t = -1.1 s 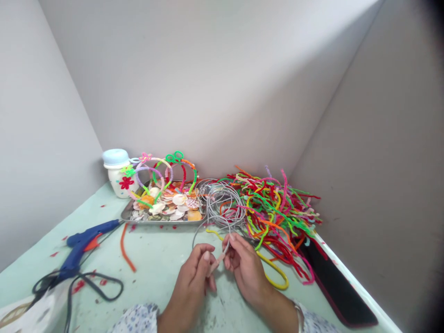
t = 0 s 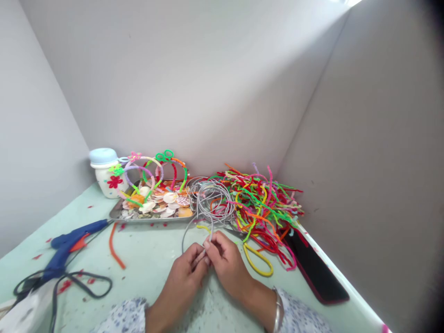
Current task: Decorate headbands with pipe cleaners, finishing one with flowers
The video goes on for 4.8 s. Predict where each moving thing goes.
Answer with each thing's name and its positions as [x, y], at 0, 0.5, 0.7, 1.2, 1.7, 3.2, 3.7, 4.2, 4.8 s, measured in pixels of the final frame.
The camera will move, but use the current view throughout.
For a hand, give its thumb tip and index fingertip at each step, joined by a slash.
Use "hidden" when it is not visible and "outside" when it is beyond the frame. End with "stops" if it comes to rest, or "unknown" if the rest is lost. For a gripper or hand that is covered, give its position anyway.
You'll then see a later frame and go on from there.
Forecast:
thin metal headband with pink-wrapped end: [198, 240] [200, 238] [201, 239] [203, 245] [204, 246] [208, 255] stops
left hand: [210, 256]/[208, 265] [209, 258]/[206, 270] [211, 257]/[209, 268] [212, 263]/[211, 266] [212, 265]/[212, 268] [223, 191]/[226, 188] [237, 189]/[238, 188] [236, 188]/[240, 188] [238, 182]/[240, 181]
right hand: [207, 244]/[209, 253] [219, 224]/[216, 226] [234, 199]/[229, 197] [237, 192]/[234, 190] [255, 177]/[250, 177] [240, 198]/[236, 193] [244, 213]/[242, 212] [258, 207]/[255, 203] [258, 205]/[258, 208]

